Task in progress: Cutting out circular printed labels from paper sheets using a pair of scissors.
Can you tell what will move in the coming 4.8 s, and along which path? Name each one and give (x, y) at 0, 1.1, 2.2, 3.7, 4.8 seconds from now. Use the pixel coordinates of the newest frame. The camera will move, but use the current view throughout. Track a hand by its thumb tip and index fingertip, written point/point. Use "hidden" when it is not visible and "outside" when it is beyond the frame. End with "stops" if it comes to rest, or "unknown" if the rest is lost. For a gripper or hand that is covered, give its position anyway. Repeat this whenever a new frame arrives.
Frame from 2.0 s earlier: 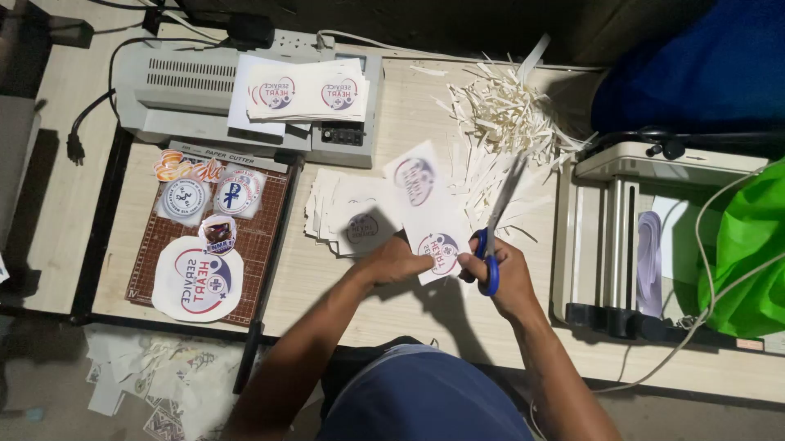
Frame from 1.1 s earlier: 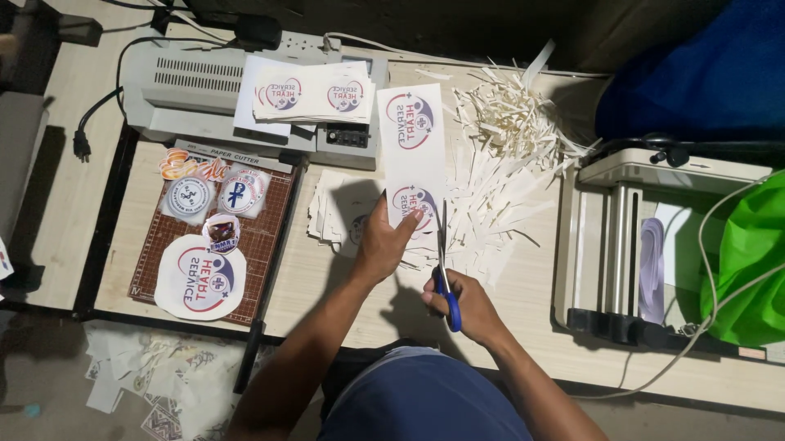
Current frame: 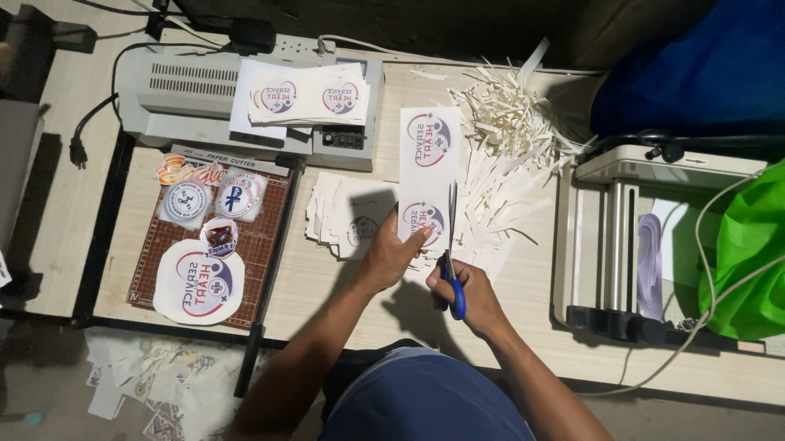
blue-handled scissors: (449, 255) (470, 237) (479, 232) (534, 213) (494, 230)
white sheet with two round logos: (429, 179) (446, 195) (450, 216) (439, 222) (297, 87)
left hand: (428, 230)/(425, 215) (442, 245)/(441, 228) (442, 265)/(442, 241) (385, 220)/(383, 206) (256, 100)/(254, 96)
right hand: (428, 279)/(432, 286) (441, 258)/(443, 267) (453, 250)/(446, 248) (492, 235)/(500, 229) (471, 250)/(470, 253)

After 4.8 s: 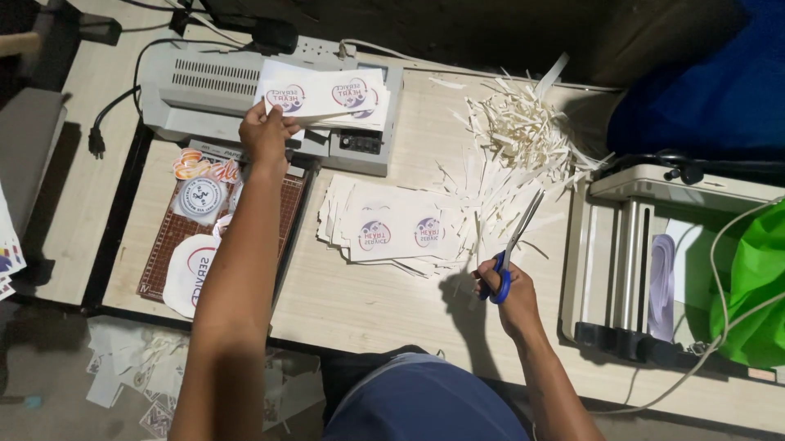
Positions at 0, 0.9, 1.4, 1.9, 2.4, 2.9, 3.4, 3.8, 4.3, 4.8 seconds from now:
blue-handled scissors: (508, 249) (496, 262) (503, 264) (545, 244) (521, 220) (531, 216) (452, 276) (457, 270) (458, 267) (469, 260)
white sheet with two round logos: (400, 230) (403, 234) (450, 237) (475, 248) (464, 274) (404, 219) (376, 203) (381, 207) (383, 206) (398, 217)
left hand: (276, 106)/(274, 101) (381, 245)/(377, 205) (433, 243)/(440, 223) (448, 261)/(442, 232) (446, 292)/(454, 280) (434, 255)/(436, 243) (429, 218)/(431, 207) (435, 222)/(433, 206) (436, 220)/(437, 206) (445, 234)/(446, 219)
right hand: (483, 267)/(482, 270) (472, 281)/(470, 284) (479, 283)/(476, 285) (505, 252)/(507, 256) (488, 246)/(497, 242) (500, 233)/(503, 226) (428, 307)/(433, 302) (434, 298)/(436, 295) (435, 293)/(440, 300) (443, 288)/(448, 294)

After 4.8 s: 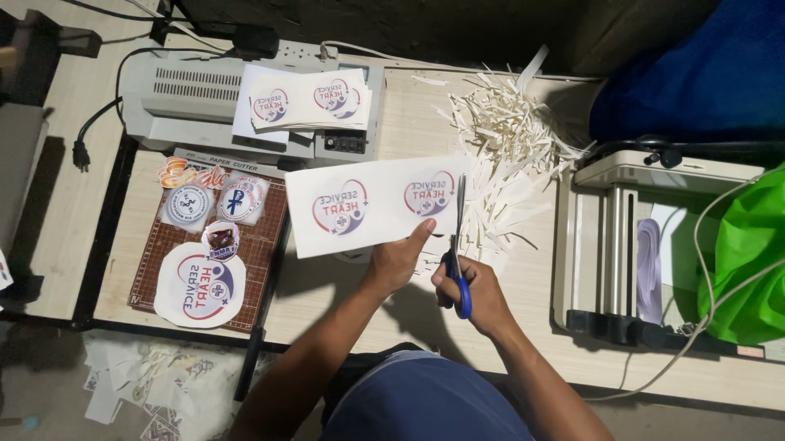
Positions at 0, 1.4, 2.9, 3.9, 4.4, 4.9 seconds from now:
blue-handled scissors: (457, 249) (510, 237) (446, 267) (455, 256) (455, 253) (467, 245)
white sheet with two round logos: (379, 205) (426, 204) (407, 163) (417, 180) (418, 180) (434, 196)
left hand: (431, 223)/(433, 209) (434, 261)/(442, 241) (414, 210)/(411, 194) (422, 231)/(421, 213) (425, 232)/(424, 215) (433, 248)/(430, 221)
right hand: (433, 277)/(438, 283) (479, 259)/(475, 263) (429, 293)/(432, 299) (432, 284)/(436, 290) (432, 279)/(440, 292) (441, 270)/(445, 280)

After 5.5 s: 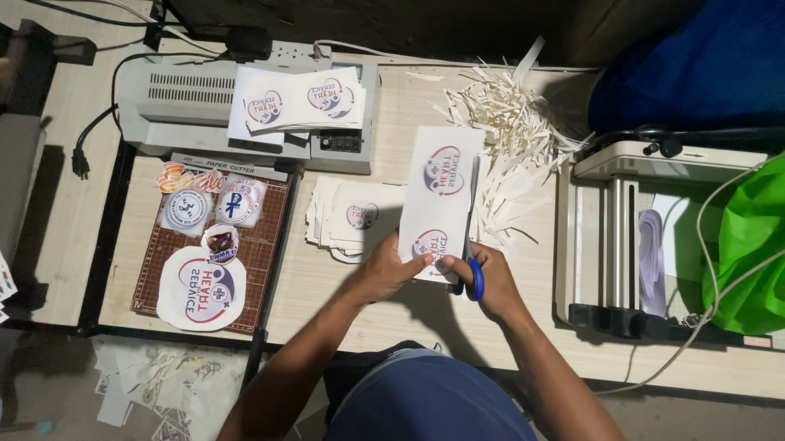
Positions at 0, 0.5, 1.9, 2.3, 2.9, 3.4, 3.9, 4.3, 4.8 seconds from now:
blue-handled scissors: (470, 233) (471, 231) (523, 212) (486, 222) (438, 263) (440, 258) (446, 253) (455, 249) (492, 238)
white sheet with two round logos: (440, 203) (440, 209) (427, 214) (391, 222) (363, 206) (366, 207) (377, 212) (389, 217) (398, 209)
left hand: (431, 257)/(431, 234) (432, 261)/(433, 240) (357, 200)/(371, 187) (436, 240)/(432, 223) (413, 209)/(408, 195) (417, 210)/(414, 197) (425, 218)/(423, 209) (436, 228)/(434, 221) (433, 248)/(431, 237)
right hand: (445, 257)/(442, 260) (443, 254)/(440, 257) (486, 233)/(491, 234) (452, 245)/(458, 247) (418, 294)/(422, 292) (421, 286)/(427, 295) (424, 283)/(431, 289) (430, 276)/(439, 286) (468, 257)/(460, 252)

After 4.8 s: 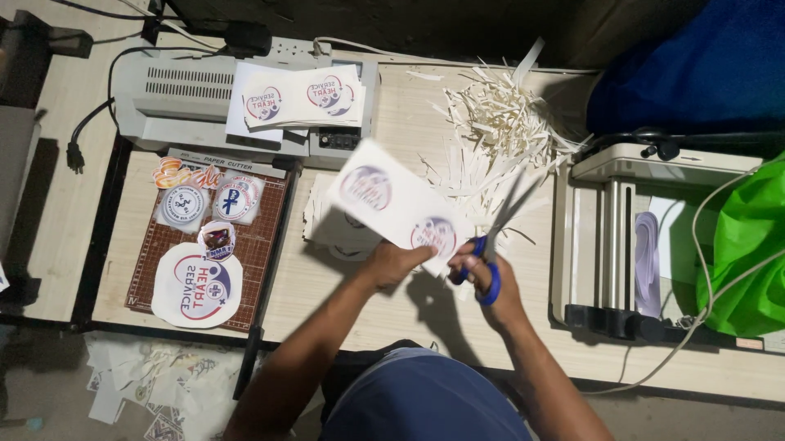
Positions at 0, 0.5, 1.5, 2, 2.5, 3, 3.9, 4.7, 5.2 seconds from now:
blue-handled scissors: (493, 239) (491, 233) (436, 264) (440, 260) (445, 254) (448, 251) (461, 241) (476, 230) (483, 222)
white sheet with two round logos: (399, 208) (437, 198) (398, 161) (404, 165) (418, 177) (424, 181) (438, 202) (447, 217) (448, 220)
left hand: (433, 248)/(431, 237) (439, 249)/(433, 233) (409, 213)/(405, 196) (414, 218)/(412, 202) (421, 231)/(421, 214) (423, 233)/(423, 217) (433, 254)/(434, 236) (440, 268)/(443, 251) (439, 269)/(439, 245)
right hand: (468, 257)/(460, 253) (458, 253)/(463, 254) (422, 295)/(421, 297) (418, 289)/(428, 297) (423, 282)/(428, 287) (423, 278)/(433, 290) (433, 267)/(437, 278) (449, 252)/(445, 254) (457, 243)/(457, 252)

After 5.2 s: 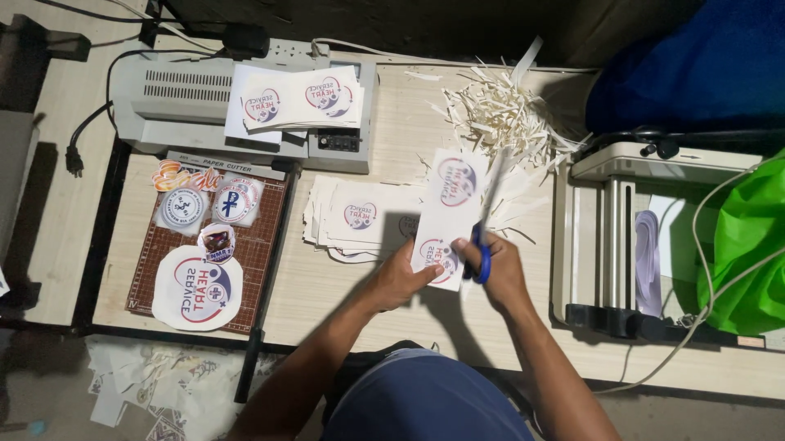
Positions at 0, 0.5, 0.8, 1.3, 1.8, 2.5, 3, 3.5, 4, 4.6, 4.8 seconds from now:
blue-handled scissors: (485, 220) (520, 198) (480, 222) (428, 259) (393, 260) (448, 244) (466, 255) (490, 230) (513, 220) (441, 258) (431, 268)
white sheet with two round logos: (449, 219) (413, 207) (322, 116) (309, 95) (305, 102) stops
white sheet with two round logos: (385, 219) (385, 219) (385, 219) (385, 219) (385, 219) (385, 219) (387, 221) (405, 241) (419, 229) (350, 221) (349, 214)
left hand: (441, 269)/(441, 245) (372, 208)/(372, 192) (288, 129)/(281, 116) (296, 91)/(277, 62) (393, 113)/(384, 81) (398, 213)/(399, 190) (389, 230)/(390, 199) (398, 226)/(404, 219) (366, 211)/(392, 202) (408, 222)/(405, 211) (406, 216)/(403, 202)
right hand: (458, 242)/(459, 251) (488, 219)/(490, 213) (456, 238)/(458, 241) (420, 287)/(421, 280) (403, 293)/(397, 288) (435, 270)/(440, 274) (453, 278)/(450, 281) (465, 249)/(465, 251) (480, 237)/(483, 238) (420, 288)/(423, 280) (410, 301)/(416, 296)

